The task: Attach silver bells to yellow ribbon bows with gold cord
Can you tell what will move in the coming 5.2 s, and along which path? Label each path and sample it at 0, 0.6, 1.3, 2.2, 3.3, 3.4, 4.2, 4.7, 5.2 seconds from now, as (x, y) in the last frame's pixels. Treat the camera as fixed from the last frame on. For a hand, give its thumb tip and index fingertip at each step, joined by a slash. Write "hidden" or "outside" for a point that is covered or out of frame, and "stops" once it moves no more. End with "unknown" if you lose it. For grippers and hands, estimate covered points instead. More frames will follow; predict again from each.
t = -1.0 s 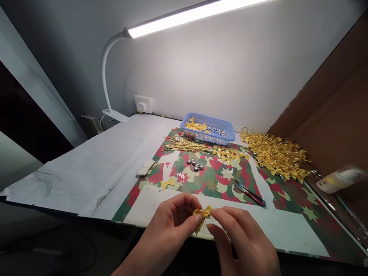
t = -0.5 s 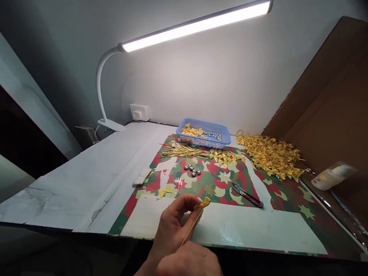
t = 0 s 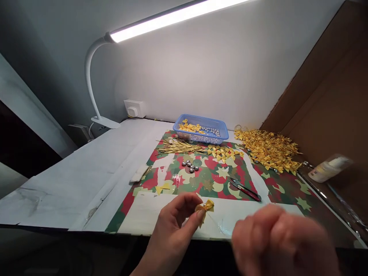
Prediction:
yellow ribbon bow with bell and gold loop: (206, 209) (210, 217) (210, 219) (211, 220) (212, 218) (212, 218) (213, 220) (212, 223) (211, 224)
sewing needle with thread: (227, 232) (224, 212) (223, 217) hidden hidden hidden hidden (227, 219) hidden
left hand: (206, 208)/(203, 208) (209, 214)/(211, 216) (208, 215)/(209, 214) (210, 218)/(211, 217) (212, 217)/(213, 217) (213, 217)/(212, 217) (213, 219)/(213, 221) (215, 222)/(215, 225) (217, 222)/(211, 223)
right hand: (278, 206)/(272, 225) (226, 226)/(215, 225) (222, 230)/(213, 228) (220, 226)/(213, 234) (217, 224)/(212, 231) (217, 224)/(212, 232) (219, 222)/(222, 226) (239, 212)/(232, 224) (250, 213)/(246, 216)

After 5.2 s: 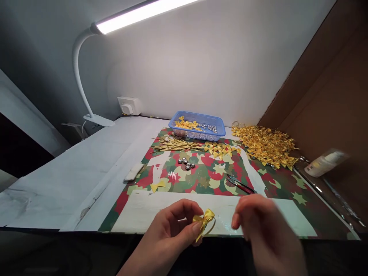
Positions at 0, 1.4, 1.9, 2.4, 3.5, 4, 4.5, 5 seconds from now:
yellow ribbon bow with bell and gold loop: (205, 222) (208, 219) (207, 227) (211, 215) (206, 220) (207, 220) (203, 212) (200, 215)
sewing needle with thread: hidden (233, 208) (228, 189) hidden (228, 207) (219, 199) hidden hidden
left hand: (210, 220)/(205, 220) (212, 216)/(205, 220) (210, 228)/(208, 224) (209, 226)/(206, 208) (207, 212)/(208, 213) (203, 219)/(209, 238) (205, 218)/(204, 229) (204, 209)/(201, 220)
right hand: (244, 209)/(240, 213) (244, 207)/(236, 210) (243, 191)/(232, 183) (220, 214)/(219, 225) (243, 200)/(230, 197) (241, 198)/(238, 185) (207, 230)/(199, 242) (217, 214)/(205, 213)

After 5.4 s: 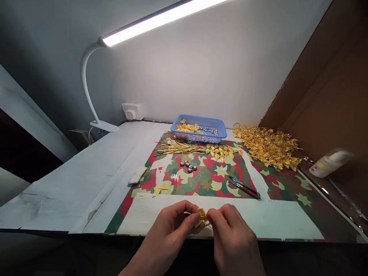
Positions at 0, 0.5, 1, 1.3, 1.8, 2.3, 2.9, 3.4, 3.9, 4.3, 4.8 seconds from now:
yellow ribbon bow with bell and gold loop: (202, 217) (203, 218) (203, 213) (204, 221) (204, 219) (205, 220) (205, 220) (200, 213) (199, 210) (205, 214) (202, 215)
black and red thread snips: (244, 188) (244, 188) (244, 188) (244, 188) (244, 188) (244, 188) (244, 188) (244, 188) (244, 188) (240, 187) (237, 187)
sewing needle with thread: hidden hidden hidden hidden (212, 207) (213, 204) (221, 201) (229, 198) (233, 195) (224, 191) (215, 186)
left hand: (205, 210)/(203, 222) (203, 215)/(205, 225) (202, 215)/(204, 228) (203, 210)/(203, 225) (207, 212)/(204, 225) (202, 210)/(200, 220) (210, 216)/(192, 225) (204, 211)/(190, 217) (201, 209)/(187, 215) (203, 210)/(201, 206) (204, 211)/(202, 207)
right hand: (217, 218)/(208, 223) (212, 218)/(202, 218) (211, 216)/(204, 221) (212, 208)/(210, 218) (216, 195)/(214, 206) (218, 194)/(216, 204) (216, 199)/(214, 209) (236, 188)/(234, 199) (241, 180)/(238, 190) (229, 176)/(226, 169) (243, 189)/(237, 195)

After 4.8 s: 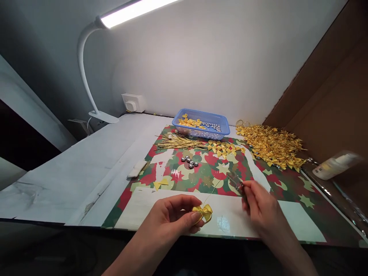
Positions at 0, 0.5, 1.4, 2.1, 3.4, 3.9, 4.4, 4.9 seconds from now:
yellow ribbon bow with bell and gold loop: (204, 212) (201, 207) (200, 207) (201, 208) (200, 190) (206, 181) (203, 187) (201, 193)
black and red thread snips: (238, 185) (217, 219) (236, 187) (243, 190) stops
left hand: (205, 209)/(203, 205) (203, 208)/(202, 205) (199, 206)/(198, 202) (205, 210)/(200, 192) unknown
right hand: (245, 188)/(239, 193) (219, 224)/(221, 238) (239, 192)/(235, 183) (213, 208)/(205, 211) (212, 201)/(210, 198) (215, 196)/(209, 196) (213, 196)/(212, 208) (218, 195)/(220, 214)

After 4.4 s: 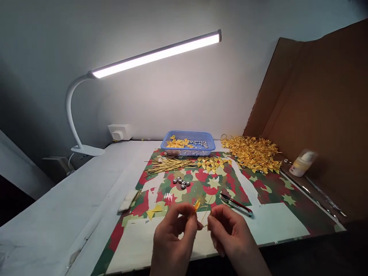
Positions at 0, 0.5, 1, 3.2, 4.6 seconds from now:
yellow ribbon bow with bell and gold loop: (197, 207) (197, 214) (190, 213) hidden hidden
sewing needle with thread: (210, 200) (210, 200) (210, 200) (210, 200) (202, 210)
left hand: (197, 214)/(194, 214) (194, 219)/(194, 218) (187, 211)/(185, 215) (184, 220)/(180, 208) (187, 219)/(186, 219)
right hand: (207, 213)/(209, 227) (213, 213)/(217, 232) (205, 216)/(198, 221) (260, 176)/(260, 181) (214, 195)/(207, 205)

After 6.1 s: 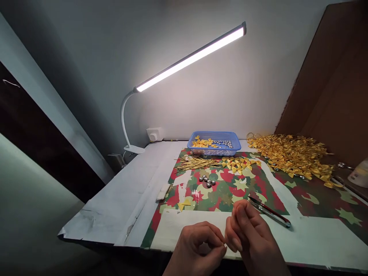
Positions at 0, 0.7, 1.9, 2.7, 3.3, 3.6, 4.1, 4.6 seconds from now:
black and red thread snips: (269, 212) (269, 212) (269, 212) (282, 188) (284, 192) (286, 195) (289, 202) (289, 202)
yellow ribbon bow: hidden hidden hidden hidden (234, 165) (231, 179) (224, 230) (218, 225)
sewing needle with thread: (227, 242) (223, 236) (234, 231) (215, 205) (212, 206) (207, 205) (234, 224) (228, 230)
left hand: (227, 248)/(226, 263) (220, 236)/(207, 237) (216, 230)/(220, 245) (214, 209)/(218, 207) (207, 211)/(211, 211) (206, 209)/(208, 205) (220, 220)/(219, 219) (217, 228)/(212, 220)
right hand: (239, 205)/(236, 223) (234, 208)/(233, 230) (264, 204)/(260, 229) (285, 188)/(285, 189) (236, 167)/(237, 163) (233, 178)/(235, 181) (240, 215)/(233, 202) (234, 234)/(227, 237)

